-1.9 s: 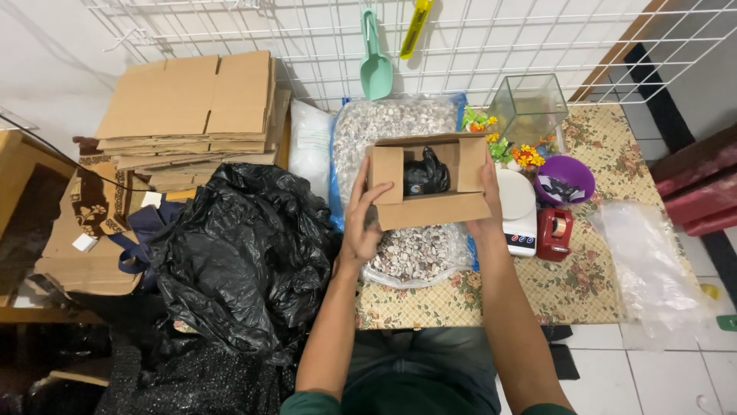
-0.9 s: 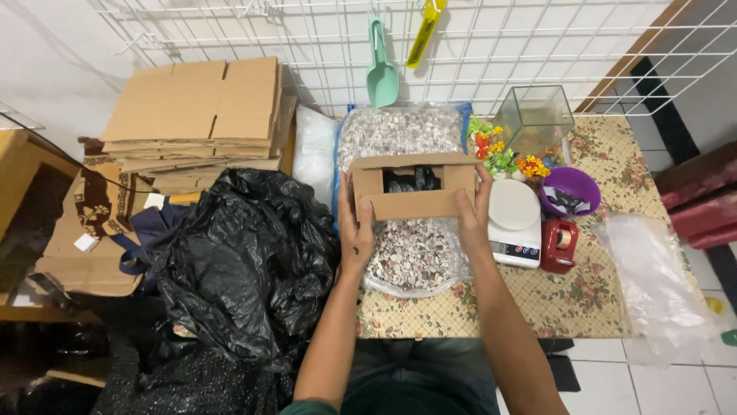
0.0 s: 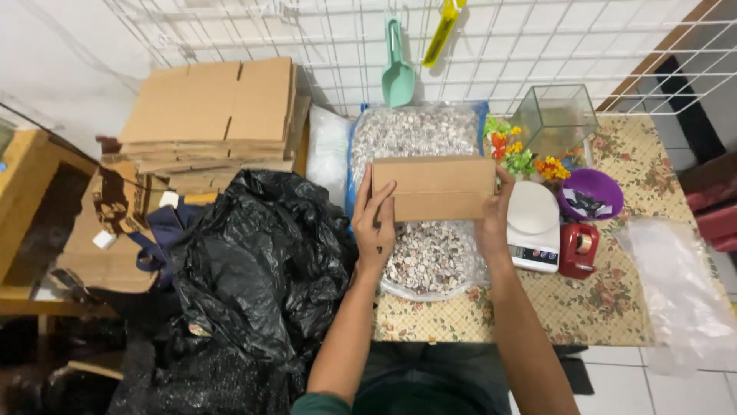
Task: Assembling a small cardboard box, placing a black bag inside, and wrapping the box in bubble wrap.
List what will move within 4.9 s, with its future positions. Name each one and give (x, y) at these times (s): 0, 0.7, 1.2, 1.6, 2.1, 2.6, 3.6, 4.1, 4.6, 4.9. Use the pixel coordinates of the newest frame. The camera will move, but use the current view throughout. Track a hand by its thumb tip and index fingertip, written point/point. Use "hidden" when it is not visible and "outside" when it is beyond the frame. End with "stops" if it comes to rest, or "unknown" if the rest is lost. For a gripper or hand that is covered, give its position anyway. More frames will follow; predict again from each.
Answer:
small cardboard box: (433, 189) (432, 193) (431, 195) (431, 167) (425, 158) (421, 189) (431, 201) stops
left hand: (388, 197)/(394, 182) (387, 196)/(370, 169) (377, 202)/(362, 172) (390, 180)/(376, 151) (398, 167)/(381, 147) (387, 194)/(378, 172) (580, 290)/(595, 258) (594, 285)/(615, 253) (592, 281)/(606, 250) (588, 283)/(604, 253)
right hand: (498, 202)/(498, 165) (489, 191)/(497, 170) (485, 193)/(497, 169) (479, 161)/(492, 142) (476, 147)/(477, 139) (472, 179)/(476, 157) (616, 264)/(623, 258) (605, 262)/(597, 269) (595, 263)/(591, 268) (597, 283)/(593, 287)

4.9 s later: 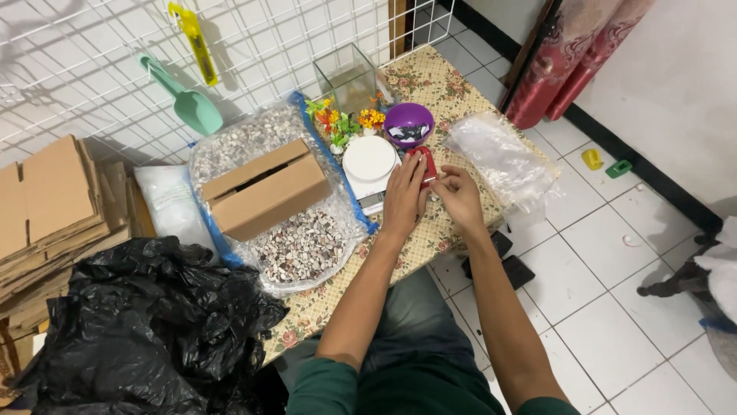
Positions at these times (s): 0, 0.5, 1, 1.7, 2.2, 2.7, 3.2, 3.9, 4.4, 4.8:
left hand: (432, 186)/(425, 156) (429, 188)/(426, 158) (429, 187)/(426, 157) (430, 185)/(427, 157) (433, 188)/(428, 158) (398, 192)/(406, 173) (249, 244)/(242, 230) (254, 242)/(244, 235) (250, 242)/(238, 236) (252, 244)/(231, 236)
right hand: (430, 181)/(433, 186) (432, 183)/(437, 175) (429, 182)/(432, 187) (431, 184)/(436, 188) (444, 181)/(444, 186) (414, 185)/(414, 180) (266, 235)/(262, 237) (265, 238)/(261, 236) (267, 236)/(264, 235) (270, 230)/(268, 230)

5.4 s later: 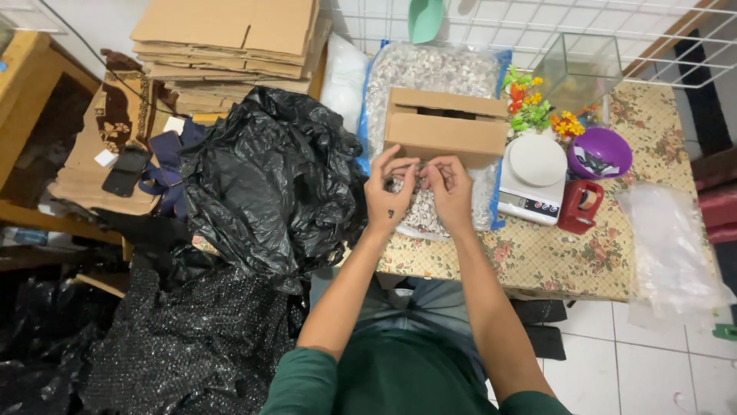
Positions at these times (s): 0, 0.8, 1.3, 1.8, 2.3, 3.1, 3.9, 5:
left hand: (413, 167)/(400, 144) (403, 176)/(395, 141) (408, 176)/(404, 152) (437, 121)/(453, 113) (446, 97)/(444, 97) (441, 118)/(441, 114) (450, 114)/(446, 117) (432, 128)/(456, 100)
right hand: (431, 164)/(428, 164) (436, 165)/(432, 162) (443, 166)/(443, 166) (483, 107)/(484, 111) (468, 111)/(470, 117) (453, 111)/(455, 116) (460, 110)/(457, 105) (442, 137)/(452, 138)

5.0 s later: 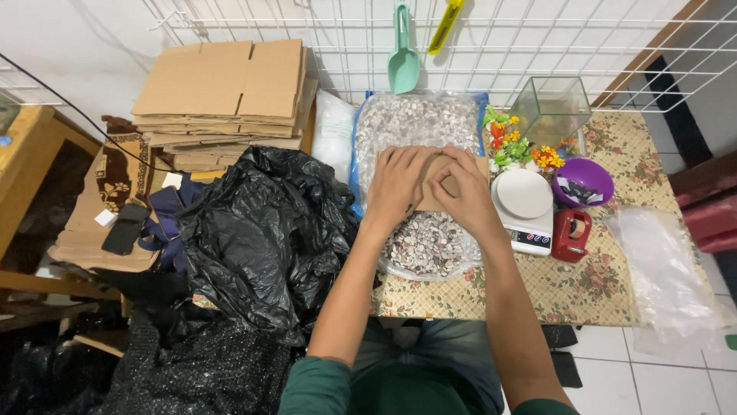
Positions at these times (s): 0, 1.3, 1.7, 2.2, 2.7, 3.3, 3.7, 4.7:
black bubble wrap sheet: (198, 373) (198, 373) (198, 373) (198, 373) (198, 373) (198, 373) (198, 373) outside
left hand: (420, 175)/(440, 150) (422, 169)/(437, 157) (420, 168)/(431, 163) (427, 174)/(435, 167) (462, 233)/(470, 229) (365, 246)/(365, 226) (221, 352)/(219, 341) outside
right hand: (430, 184)/(440, 184) (433, 173)/(441, 152) (490, 171)/(480, 167) (532, 196)/(522, 194) (520, 200)/(505, 209) (376, 226)/(378, 226) (256, 312)/(249, 309) (177, 405)/(167, 404)

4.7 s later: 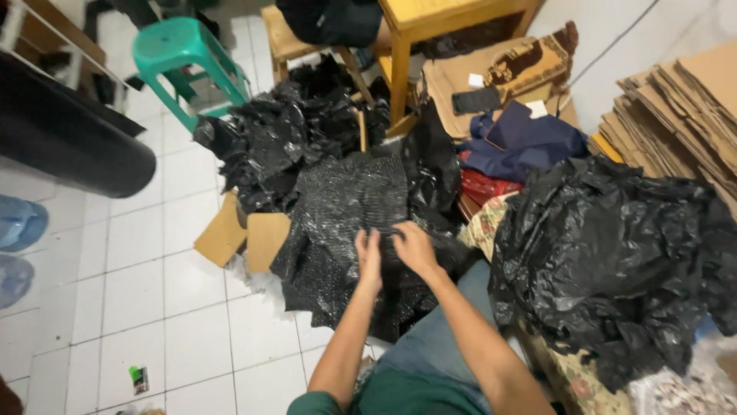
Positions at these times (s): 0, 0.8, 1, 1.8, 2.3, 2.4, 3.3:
black bubble wrap sheet: (363, 219) (396, 204) (436, 204) outside outside outside outside
left hand: (377, 227)/(363, 229) (333, 243)/(318, 226) (327, 221)/(322, 194) outside outside outside outside
right hand: (394, 235)/(392, 226) (406, 242)/(406, 225) (428, 291)/(431, 267) outside outside outside outside

